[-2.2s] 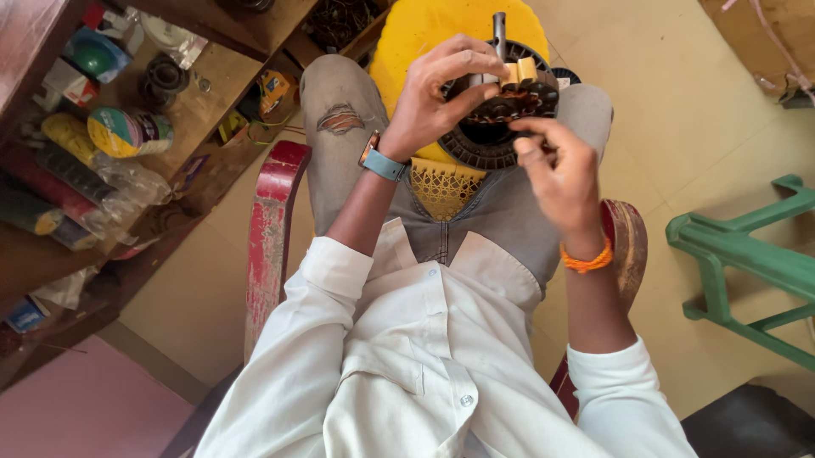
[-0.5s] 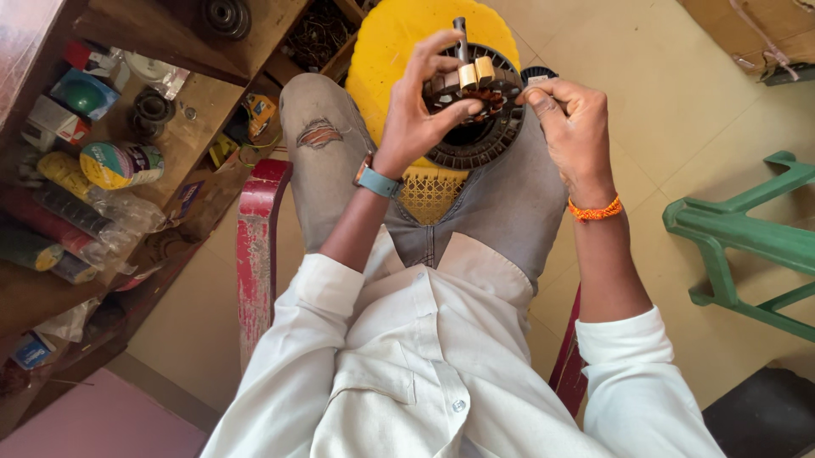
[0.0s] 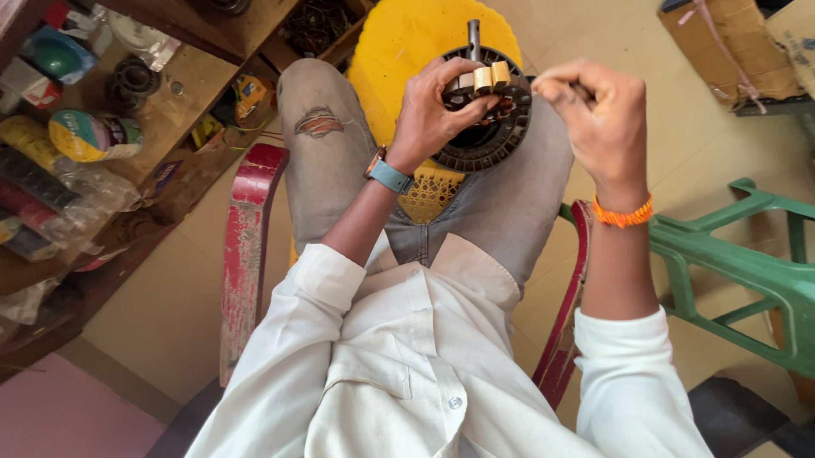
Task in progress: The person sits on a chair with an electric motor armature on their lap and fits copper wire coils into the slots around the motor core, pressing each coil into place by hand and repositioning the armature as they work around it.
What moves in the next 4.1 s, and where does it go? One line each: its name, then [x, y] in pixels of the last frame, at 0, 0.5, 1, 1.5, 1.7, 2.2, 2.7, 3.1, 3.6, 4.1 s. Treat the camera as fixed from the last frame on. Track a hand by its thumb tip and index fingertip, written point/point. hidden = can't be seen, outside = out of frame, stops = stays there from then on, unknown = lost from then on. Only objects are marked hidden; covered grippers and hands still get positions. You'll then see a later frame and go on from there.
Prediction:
motor armature with steel shaft: [486, 92] [487, 93] [482, 101] [475, 98] [479, 94] [474, 98] [476, 107] [479, 104] [486, 101] [487, 103]
thin copper wire: [530, 87] [507, 49] [475, 32] [495, 86] [481, 107] [520, 118] [522, 130] [511, 137] [515, 66] [478, 52]
left hand: [491, 102]/[479, 71] [493, 102]/[474, 76] [459, 69]/[452, 40] [472, 68]/[469, 59] [471, 63]/[470, 53] [466, 71]/[466, 71] [473, 122]/[470, 82] [491, 115]/[473, 82] [491, 114]/[469, 83] [469, 71]/[459, 8]
right hand: [540, 83]/[541, 84] [518, 39]/[518, 43] [480, 19]/[480, 20] [505, 80]/[510, 79] [489, 112]/[494, 114] [529, 118]/[535, 124] [528, 129]/[534, 137] [521, 142]/[527, 142] [522, 60]/[523, 56] [486, 38]/[489, 39]

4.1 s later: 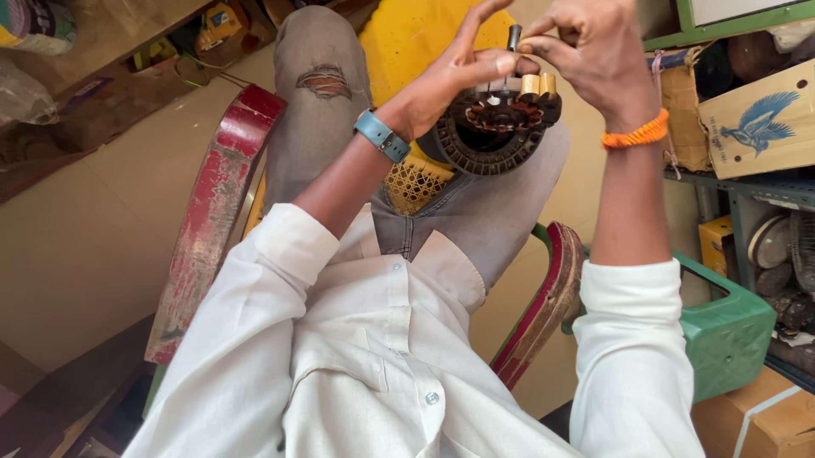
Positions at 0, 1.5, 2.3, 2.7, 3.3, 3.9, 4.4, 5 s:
thin copper wire: [517, 51] [565, 82] [536, 59] [517, 126] [566, 76] [537, 43] [508, 127] [563, 73]
left hand: [509, 67]/outside [516, 110]/[517, 68] [522, 72]/[537, 54] [525, 91]/[530, 53] [517, 108]/[516, 65] [524, 60]/[530, 21] [530, 108]/[537, 49] [516, 105]/[513, 64]
right hand: [530, 39]/[531, 41] [576, 76]/[577, 75] [555, 57]/[560, 53] [520, 129]/[525, 127] [581, 72]/[583, 71] [549, 35]/[558, 36] [510, 129]/[520, 131] [577, 62]/[576, 66]

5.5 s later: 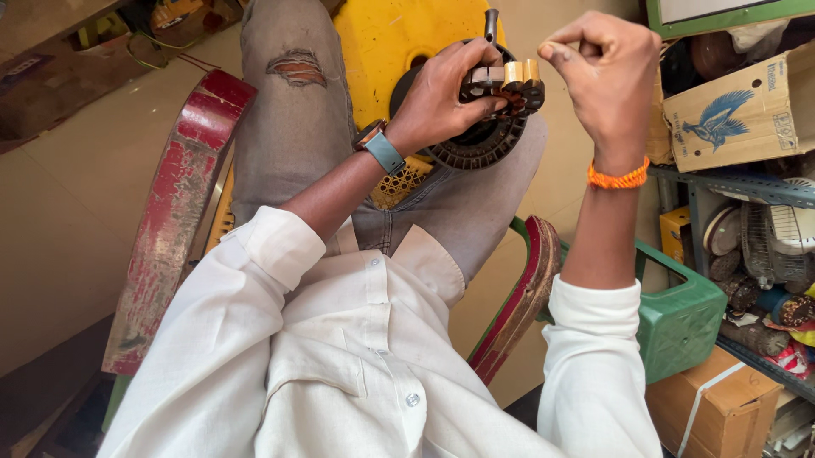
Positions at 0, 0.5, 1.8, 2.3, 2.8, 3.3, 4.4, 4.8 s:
thin copper wire: [537, 53] [518, 24] [497, 115] [527, 125] [528, 55] [513, 43] [526, 138] [549, 67]
left hand: [500, 105]/[489, 71] [502, 52]/[503, 18] [514, 52]/[535, 40] [501, 102]/[496, 61] [493, 102]/[497, 60] [500, 55]/[511, 9] [509, 103]/[505, 61] [501, 102]/[492, 70]
right hand: [556, 53]/[560, 53] [533, 16]/[537, 7] [503, 118]/[505, 127] [539, 132]/[541, 132] [538, 52]/[545, 55] [525, 34]/[530, 31] [531, 141]/[535, 142] [565, 64]/[563, 66]

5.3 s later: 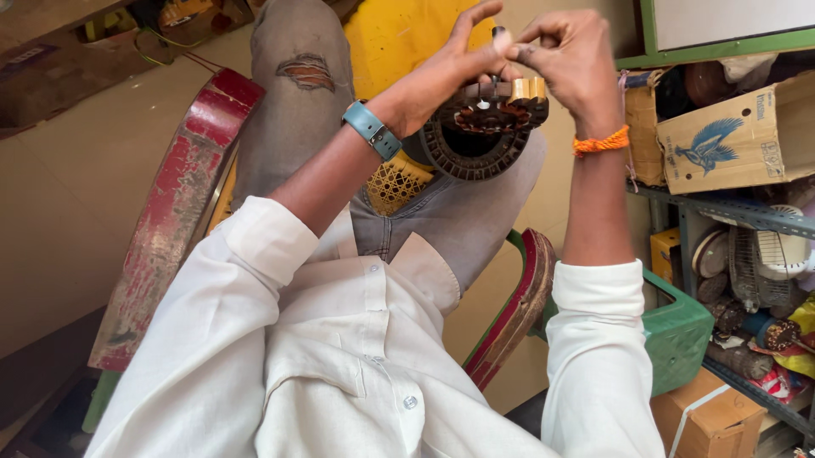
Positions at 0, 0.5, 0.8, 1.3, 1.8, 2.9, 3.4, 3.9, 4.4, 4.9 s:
thin copper wire: [507, 56] [522, 81] [522, 66] [515, 116] [563, 125] [520, 74] [517, 127] [491, 151] [564, 105] [558, 69]
left hand: [498, 58]/[495, 10] [510, 73]/[513, 69] [510, 68]/[514, 69] [516, 71]/[519, 69] [509, 113]/[506, 80] [510, 84]/[518, 68] [514, 78]/[517, 77] [511, 100]/[513, 71] [510, 113]/[501, 80] [514, 117]/[503, 85]
right hand: [514, 44]/[518, 44] [532, 80]/[542, 81] [532, 59]/[540, 62] [524, 119]/[529, 120] [572, 128]/[573, 130] [537, 71]/[544, 70] [523, 130]/[528, 131] [497, 154]/[498, 153] [579, 100]/[575, 102] [570, 69]/[574, 68]

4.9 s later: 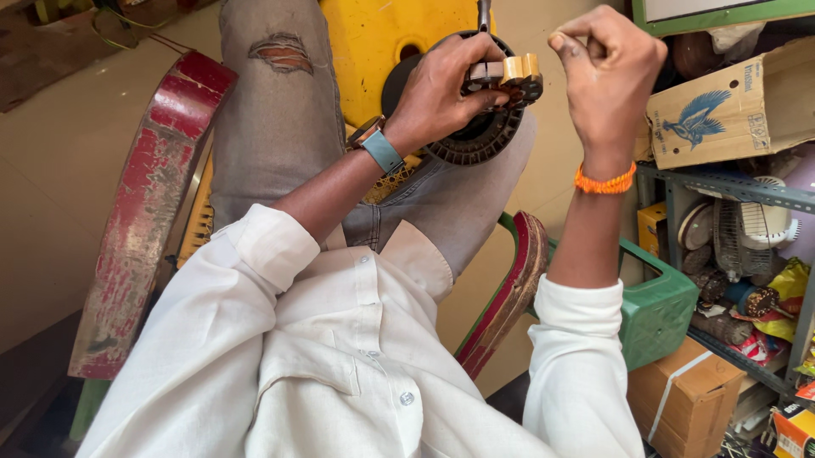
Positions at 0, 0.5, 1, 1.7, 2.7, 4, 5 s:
thin copper wire: [548, 45] [514, 28] [489, 118] [547, 53] [515, 81] [550, 84] [518, 53]
left hand: [503, 97]/[491, 63] [496, 54]/[496, 29] [506, 97]/[509, 30] [501, 96]/[490, 63] [508, 54]/[506, 48] [498, 91]/[490, 60] [502, 56]/[510, 45]
right hand: [561, 44]/[565, 43] [535, 16]/[536, 15] [496, 123]/[496, 122] [562, 45]/[564, 48] [529, 74]/[529, 75] [564, 79]/[562, 82] [539, 50]/[545, 50]

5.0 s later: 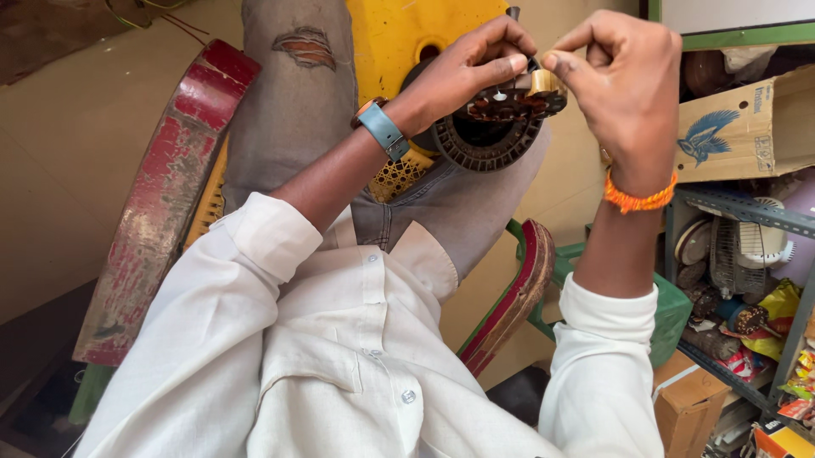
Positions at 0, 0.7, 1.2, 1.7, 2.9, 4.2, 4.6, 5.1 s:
thin copper wire: [539, 61] [542, 138] [557, 57] [546, 45] [565, 61] [528, 143] [571, 76] [583, 100]
left hand: [522, 63]/[530, 53] [523, 108]/[523, 66] [522, 106]/[519, 67] [526, 71]/[538, 50] [521, 106]/[511, 73] [528, 107]/[530, 66] [522, 103]/[514, 71] [526, 110]/[518, 79]
right hand: [561, 60]/[567, 61] [554, 145]/[554, 142] [577, 62]/[574, 57] [564, 43]/[573, 44] [577, 59]/[580, 63] [533, 147]/[531, 144] [580, 71]/[587, 75] [594, 94]/[599, 101]

